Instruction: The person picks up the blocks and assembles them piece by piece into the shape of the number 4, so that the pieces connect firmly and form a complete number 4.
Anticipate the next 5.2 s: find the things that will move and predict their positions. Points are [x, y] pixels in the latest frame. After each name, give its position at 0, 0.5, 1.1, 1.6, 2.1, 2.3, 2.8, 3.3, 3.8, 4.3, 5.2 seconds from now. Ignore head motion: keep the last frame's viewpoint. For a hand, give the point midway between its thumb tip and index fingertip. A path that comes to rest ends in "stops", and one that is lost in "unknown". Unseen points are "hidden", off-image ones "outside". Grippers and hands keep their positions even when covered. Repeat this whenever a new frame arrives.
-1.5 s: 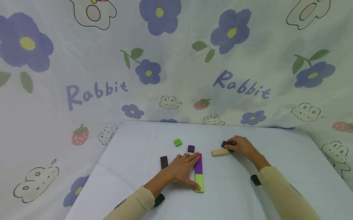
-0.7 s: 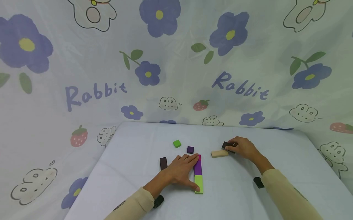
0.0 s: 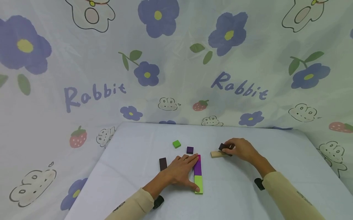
dark brown rectangular block: [226, 149] [220, 152] [215, 156] [211, 158] [209, 158] stops
right hand: [218, 150] [213, 155] [208, 159] [204, 161] [201, 161] stops

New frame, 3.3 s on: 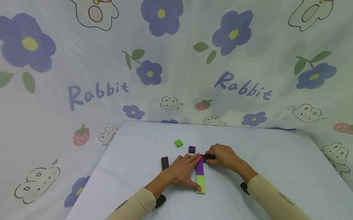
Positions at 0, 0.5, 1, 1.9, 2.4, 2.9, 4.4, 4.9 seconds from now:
right hand: [201, 160] [201, 160] [201, 160] [201, 160] [201, 156] [210, 144] [216, 154] [216, 154]

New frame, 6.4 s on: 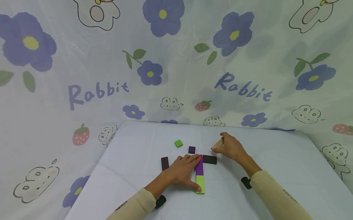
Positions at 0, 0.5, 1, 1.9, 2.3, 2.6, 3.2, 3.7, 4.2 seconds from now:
natural wood rectangular block: [217, 145] [214, 143] [209, 143] [203, 144] [201, 145] [200, 145] stops
right hand: [212, 143] [208, 142] [203, 143] [196, 144] [193, 146] [193, 147] stops

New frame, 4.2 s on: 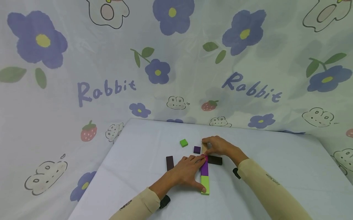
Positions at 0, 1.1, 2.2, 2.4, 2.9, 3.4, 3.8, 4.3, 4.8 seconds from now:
right hand: [198, 149] [196, 147] [200, 163] [200, 166] [200, 171] [200, 175] unknown

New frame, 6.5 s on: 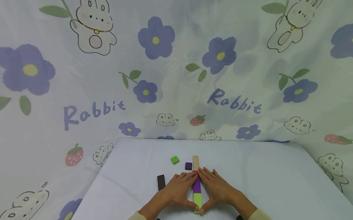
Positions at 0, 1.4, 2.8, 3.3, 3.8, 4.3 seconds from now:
natural wood rectangular block: hidden hidden [177, 189] [181, 181] [185, 175] [186, 174]
left hand: [193, 192] [180, 198] [170, 194] [173, 184] [178, 177] [178, 175]

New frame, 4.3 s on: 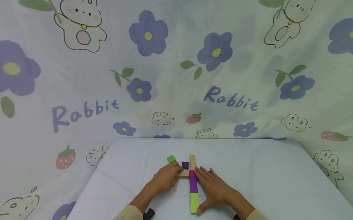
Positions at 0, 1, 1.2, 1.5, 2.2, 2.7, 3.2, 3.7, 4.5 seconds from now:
left hand: [175, 175] [175, 176] [175, 176] [176, 176] [176, 176] [174, 174] [170, 163] [167, 157] [167, 159]

